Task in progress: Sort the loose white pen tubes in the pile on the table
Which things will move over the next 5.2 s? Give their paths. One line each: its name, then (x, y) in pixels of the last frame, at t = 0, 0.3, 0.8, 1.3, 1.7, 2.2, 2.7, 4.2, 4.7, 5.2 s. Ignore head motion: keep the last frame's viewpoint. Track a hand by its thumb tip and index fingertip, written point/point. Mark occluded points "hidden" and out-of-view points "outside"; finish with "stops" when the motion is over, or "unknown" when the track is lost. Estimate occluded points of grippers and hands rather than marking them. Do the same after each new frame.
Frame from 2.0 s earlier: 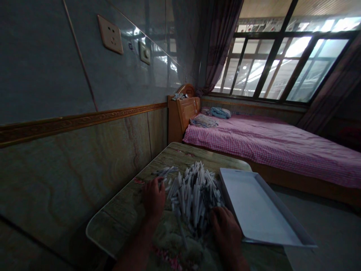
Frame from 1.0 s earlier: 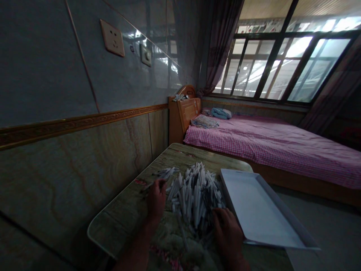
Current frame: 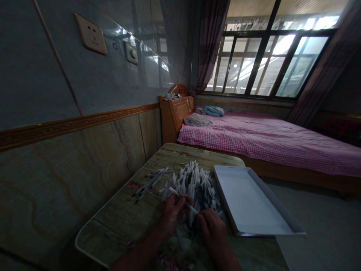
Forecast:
white pen tube: (183, 200) (184, 201) (184, 201) (183, 201) (183, 201) (184, 201) (181, 198) (167, 191) (160, 189) (185, 201)
left hand: (186, 198)/(181, 196) (185, 198)/(180, 197) (186, 198)/(180, 198) (185, 198)/(180, 198) (186, 198)/(180, 198) (185, 198)/(180, 197) (183, 196)/(179, 196) (171, 187)/(168, 189) (165, 185)/(163, 189) (187, 198)/(181, 197)
right hand: (200, 215)/(198, 220) (202, 213)/(199, 213) (203, 211)/(199, 215) (202, 212)/(199, 215) (202, 212)/(199, 211) (204, 211)/(200, 209) (204, 212)/(202, 210) (205, 209)/(205, 214) (209, 207)/(210, 213) (210, 208)/(208, 210)

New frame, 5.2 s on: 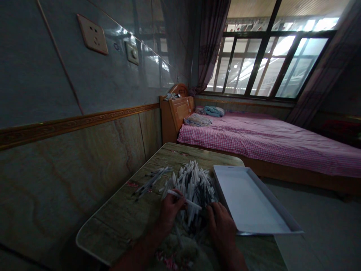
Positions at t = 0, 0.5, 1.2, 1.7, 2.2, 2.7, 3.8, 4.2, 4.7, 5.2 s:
white pen tube: (184, 199) (190, 202) (198, 199) (188, 203) (162, 187) hidden hidden hidden hidden hidden
white pen tube: hidden hidden hidden hidden hidden hidden hidden hidden (219, 213) (187, 203)
left hand: (186, 197)/(181, 196) (183, 195)/(186, 193) (175, 188)/(175, 191) (187, 199)/(187, 202) (163, 187)/(164, 192) (165, 189)/(165, 191) (156, 189)/(156, 186) (154, 181)/(156, 184) (201, 212)/(202, 216) (196, 214)/(197, 208)
right hand: (210, 207)/(207, 209) (200, 215)/(198, 220) (206, 211)/(203, 206) (198, 219)/(193, 209) (205, 213)/(200, 207) (205, 211)/(201, 206) (209, 209)/(205, 204) (210, 209)/(206, 204) (203, 217)/(199, 205) (197, 219)/(194, 214)

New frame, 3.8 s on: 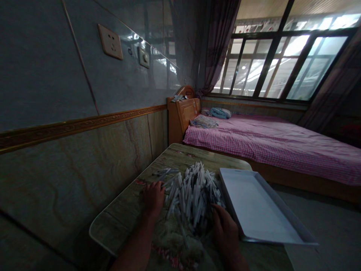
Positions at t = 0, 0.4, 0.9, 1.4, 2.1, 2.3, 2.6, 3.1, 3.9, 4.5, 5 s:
white pen tube: hidden hidden (225, 217) (193, 204) (189, 202) (189, 202) (189, 202) (188, 203) (188, 203) (189, 202) (183, 197)
left hand: (163, 188)/(163, 186) (161, 180)/(163, 183) (207, 214)/(208, 218) (203, 215)/(203, 210) (199, 205)/(196, 206) (200, 206)/(197, 206) (201, 207)/(198, 207) (201, 207)/(198, 206) (201, 207)/(198, 206) (200, 207)/(198, 205) (193, 198)/(191, 198)
right hand: (215, 212)/(211, 206) (216, 212)/(212, 206) (210, 219)/(205, 207) (203, 220)/(200, 216) (207, 217)/(203, 216) (209, 216)/(205, 218) (209, 215)/(204, 215) (209, 214)/(204, 216) (209, 214)/(204, 215) (209, 213)/(206, 210) (203, 221)/(200, 220)

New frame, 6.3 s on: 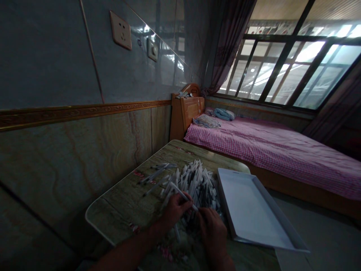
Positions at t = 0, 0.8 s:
white pen tube: (184, 196) (159, 177)
left hand: (194, 202)/(190, 202) (165, 179)/(167, 178)
right hand: (199, 212)/(197, 214) (207, 211)/(205, 215)

